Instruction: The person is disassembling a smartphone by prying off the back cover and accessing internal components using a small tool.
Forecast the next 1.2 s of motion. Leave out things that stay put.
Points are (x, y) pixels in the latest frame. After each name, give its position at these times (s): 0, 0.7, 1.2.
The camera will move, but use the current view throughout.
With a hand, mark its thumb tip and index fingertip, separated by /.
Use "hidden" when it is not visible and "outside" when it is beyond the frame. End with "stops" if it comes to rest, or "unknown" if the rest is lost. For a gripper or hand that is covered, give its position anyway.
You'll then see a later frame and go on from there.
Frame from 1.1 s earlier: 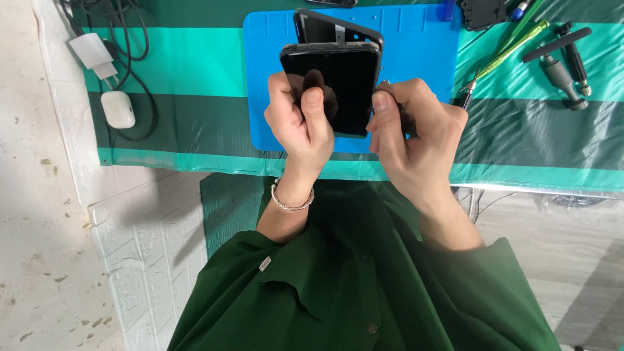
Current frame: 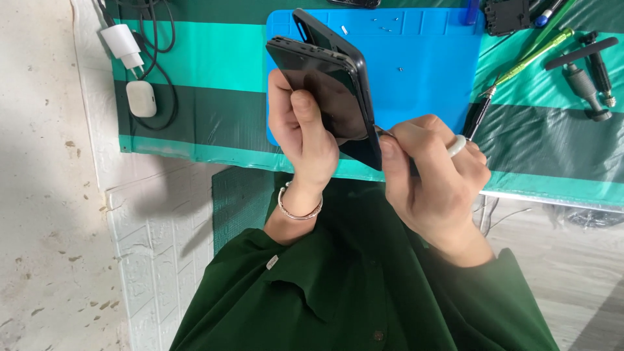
black smartphone with back cover: (330, 90) (333, 91) (346, 92)
left hand: (299, 97)/(313, 89) (303, 98)/(314, 99) (316, 108)/(318, 105)

